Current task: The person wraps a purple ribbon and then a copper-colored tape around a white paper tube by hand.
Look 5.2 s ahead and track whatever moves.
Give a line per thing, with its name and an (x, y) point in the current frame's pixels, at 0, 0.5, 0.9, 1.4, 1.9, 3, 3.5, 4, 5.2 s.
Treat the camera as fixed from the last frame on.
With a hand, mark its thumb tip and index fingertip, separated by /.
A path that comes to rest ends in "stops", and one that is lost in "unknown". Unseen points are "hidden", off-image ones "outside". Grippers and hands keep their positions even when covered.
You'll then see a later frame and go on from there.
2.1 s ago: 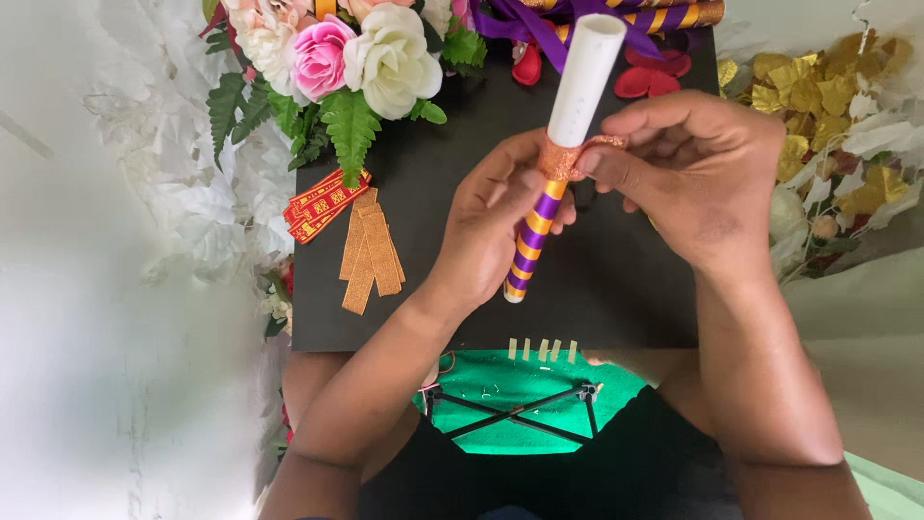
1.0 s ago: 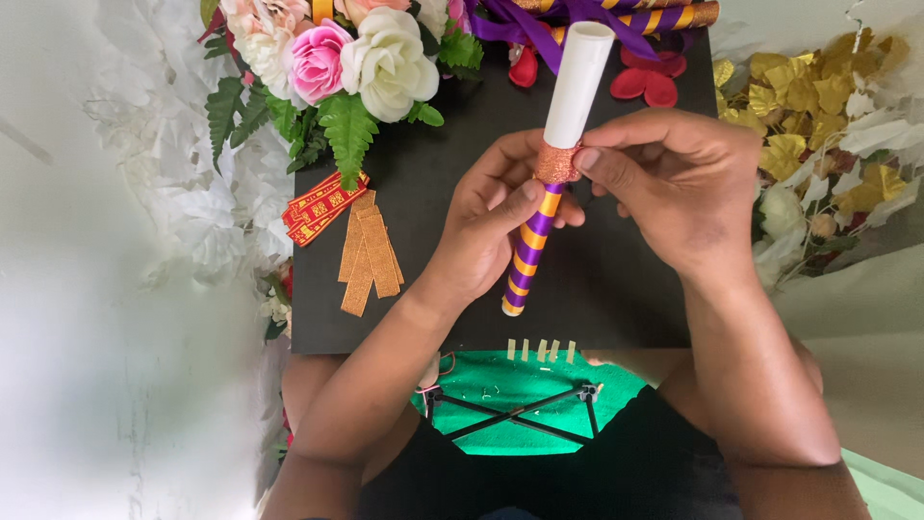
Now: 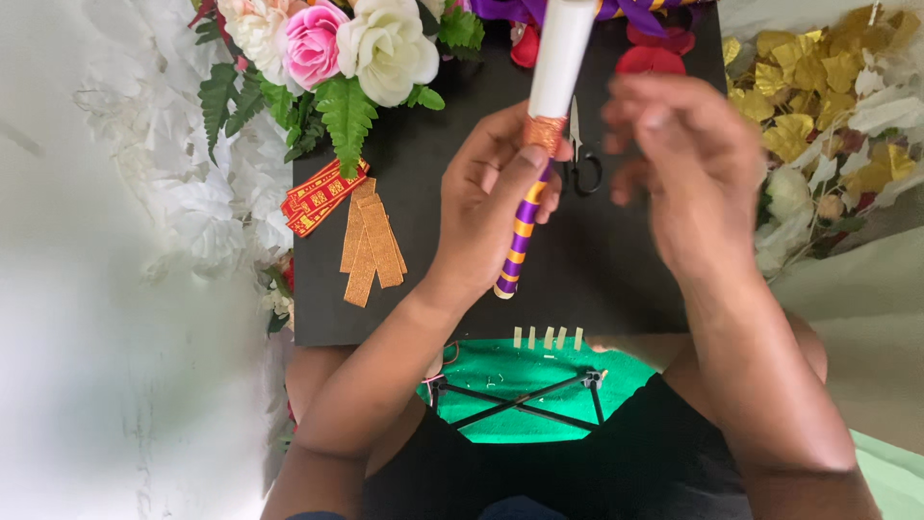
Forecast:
white paper tube with purple and gold ribbon: (541, 152) (508, 173) (509, 177) (515, 161) (517, 138) (554, 144) (555, 143) (566, 168) (514, 174)
copper glitter strip: (544, 136) (514, 114) (516, 120) (526, 116) (525, 125) (555, 135) (561, 134) (570, 152) (531, 131)
small piece of tape: (579, 338) (579, 338) (576, 343) (617, 242) (574, 124) (577, 136) hidden hidden (529, 140)
left hand: (541, 151)/(549, 116) (508, 133)/(526, 114) (511, 137)/(529, 120) (520, 134)/(540, 107) (522, 139)/(525, 98) (560, 156)/(551, 99) (564, 160)/(553, 98) (569, 170)/(586, 139) (536, 174)/(536, 121)
right hand: (644, 115)/(628, 90) (599, 358)/(593, 331) (583, 346)/(583, 347) (636, 244)/(646, 244) (575, 138)/(587, 116) (569, 145)/(626, 90) (575, 139)/(632, 99) (575, 173)/(635, 100) (588, 293)/(578, 277)

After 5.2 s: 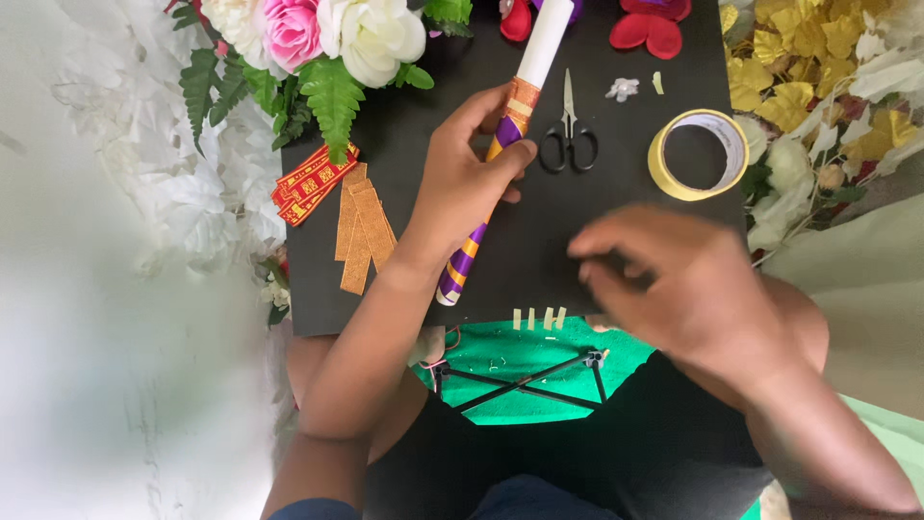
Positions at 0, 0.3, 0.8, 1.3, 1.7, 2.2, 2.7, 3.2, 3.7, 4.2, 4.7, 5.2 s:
white paper tube with purple and gold ribbon: (505, 144) (502, 141) (506, 143) (489, 183) (489, 183) (489, 183) (489, 183) (489, 183) (489, 183) (489, 183) (499, 165) (503, 172)
copper glitter strip: (523, 100) (518, 108) (511, 127) (517, 130) (517, 130) (517, 130) (517, 130) (517, 130) (517, 130) (517, 130) (516, 128) (524, 134)
copper glitter strip: (375, 225) (375, 225) (375, 225) (376, 226) (376, 226) (366, 212) (504, 214) (515, 227) (512, 231) (514, 180) (631, 108) (557, 122)
small piece of tape: (560, 316) (557, 318) (555, 262) (552, 207) (550, 163) (542, 172) (524, 210) (523, 217) (562, 165) (601, 114) (640, 63) (534, 106)
left hand: (529, 145)/(527, 89) (519, 145)/(511, 87) (511, 172)/(490, 116) (419, 145)/(427, 136) (369, 211)/(360, 211) (376, 208)/(370, 199) (500, 206)/(511, 205) (515, 216)/(524, 216) (517, 221)/(526, 218) (523, 162)/(533, 163) (530, 160)/(496, 121) (543, 156)/(535, 104)
right hand: (586, 266)/(575, 250) (557, 319)/(559, 313) (582, 295)/(581, 294) (577, 139)/(570, 134) (550, 176)/(552, 157) (545, 177)/(542, 163) (540, 208)/(528, 157) (542, 214)/(522, 150) (539, 216)/(512, 151) (507, 211)/(533, 158) (625, 99)/(627, 99) (565, 120)/(568, 113)

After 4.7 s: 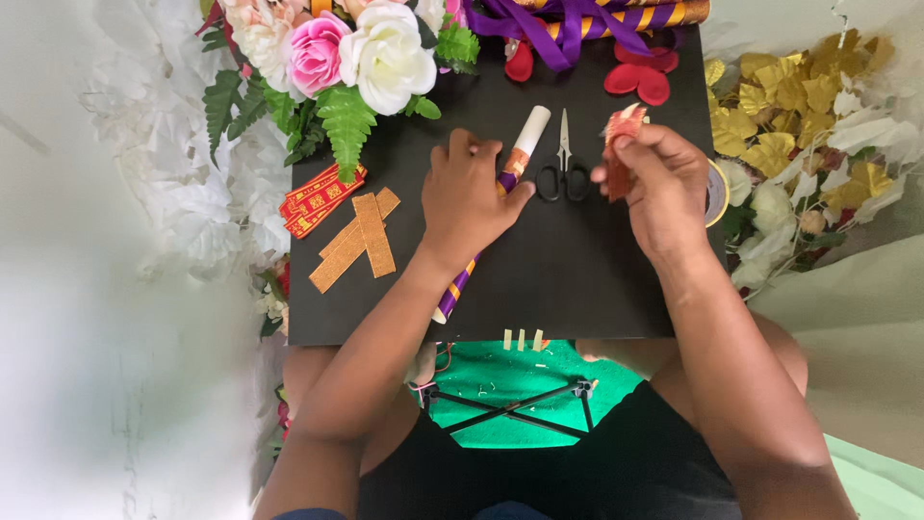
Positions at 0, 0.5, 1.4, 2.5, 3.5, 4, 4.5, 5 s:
white paper tube with purple and gold ribbon: (498, 195) (501, 201) (517, 217) (515, 225) (529, 216) (534, 212) (534, 216) (535, 208)
copper glitter strip: (515, 162) (523, 167) (536, 186) (531, 197) (544, 184) stops
copper glitter strip: (621, 150) (553, 159) (551, 161) (548, 172) (560, 163) (563, 159) stops
small piece of tape: (630, 111) (532, 144) (531, 155) hidden hidden hidden hidden hidden
left hand: (527, 191)/(497, 155) (539, 189)/(533, 141) (548, 163)/(545, 153) (534, 157)/(535, 167) (559, 198)/(561, 153) (553, 182)/(566, 151) (554, 196)/(560, 151) (547, 177)/(564, 145)
right hand: (616, 142)/(617, 142) (561, 157)/(563, 152) (558, 161)/(570, 161) (556, 176)/(573, 172) (565, 174)/(582, 162) (571, 173)/(590, 156) (572, 166)/(596, 144) (573, 158)/(596, 136)

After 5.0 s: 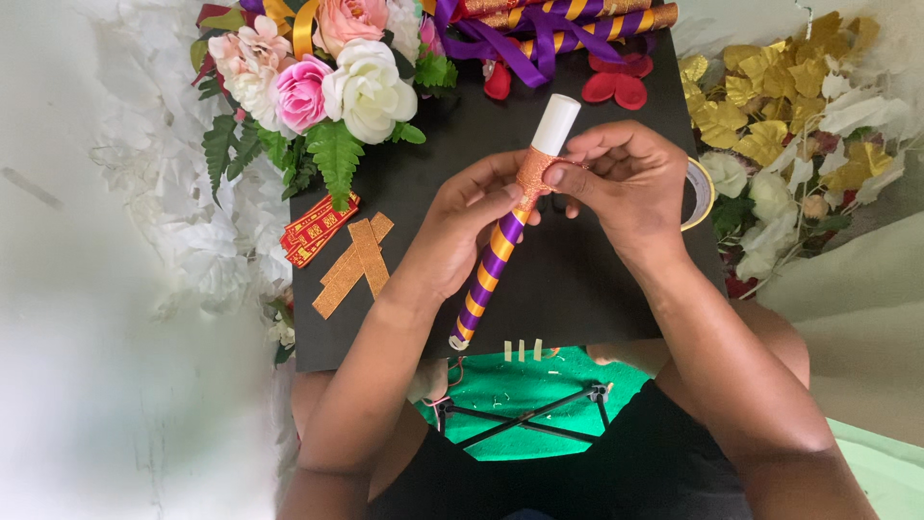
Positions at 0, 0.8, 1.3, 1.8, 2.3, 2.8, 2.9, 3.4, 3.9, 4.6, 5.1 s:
white paper tube with purple and gold ribbon: (513, 224) (502, 219) (510, 220) (514, 219) (501, 211) (452, 204) (450, 205) (459, 218) (470, 215) (491, 205) (499, 208)
copper glitter strip: (525, 195) (515, 189) (522, 196) (524, 194) (508, 179) (459, 157) (456, 156) (468, 169) hidden hidden hidden
copper glitter strip: (539, 170) (533, 169) (537, 170) (537, 167) (521, 164) (464, 139) (459, 136) (470, 140) (495, 153) (519, 166) (522, 168)
small piece of tape: (537, 350) (537, 350) (537, 350) (537, 350) (537, 350) (537, 350) (537, 350) (561, 298) (537, 159) (536, 177) (536, 182)
left hand: (523, 192)/(540, 159) (517, 195)/(533, 160) (516, 189)/(540, 161) (505, 179)/(540, 157) (518, 186)/(526, 159) (459, 156)/(477, 160) (455, 154)/(474, 162) (465, 155)/(488, 146) (493, 164)/(497, 151) (519, 178)/(517, 161) (524, 180)/(532, 172)
right hand: (550, 171)/(570, 148) (552, 175)/(571, 144) (550, 171)/(569, 140) (543, 172)/(552, 146) (532, 172)/(538, 153) (557, 313)/(550, 303) (548, 360)/(542, 338) (562, 304)/(555, 300) (538, 171)/(546, 151) (544, 178)/(565, 147) (534, 174)/(577, 145)

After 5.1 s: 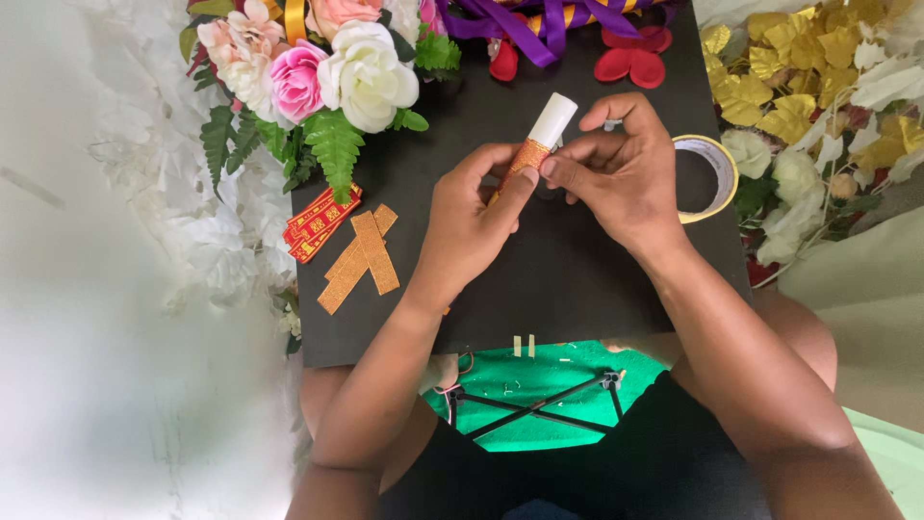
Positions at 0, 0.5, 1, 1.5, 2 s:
white paper tube with purple and gold ribbon: (505, 199) (519, 226) (516, 234) (513, 241) (491, 225)
copper glitter strip: hidden (533, 205) (528, 208) (530, 206) (503, 169)
copper glitter strip: (530, 156) (544, 171) (542, 176) (543, 172) (511, 137)
small piece of tape: (545, 170) (545, 177) (546, 184) (544, 180) (519, 140)
left hand: (532, 170)/(540, 160) (542, 183)/(561, 191) (536, 179)/(553, 196) (539, 172)/(549, 213) (523, 197)/(530, 141)
right hand: (542, 162)/(589, 130) (551, 180)/(587, 124) (550, 185)/(562, 158) (549, 183)/(557, 163) (621, 118)/(602, 98)

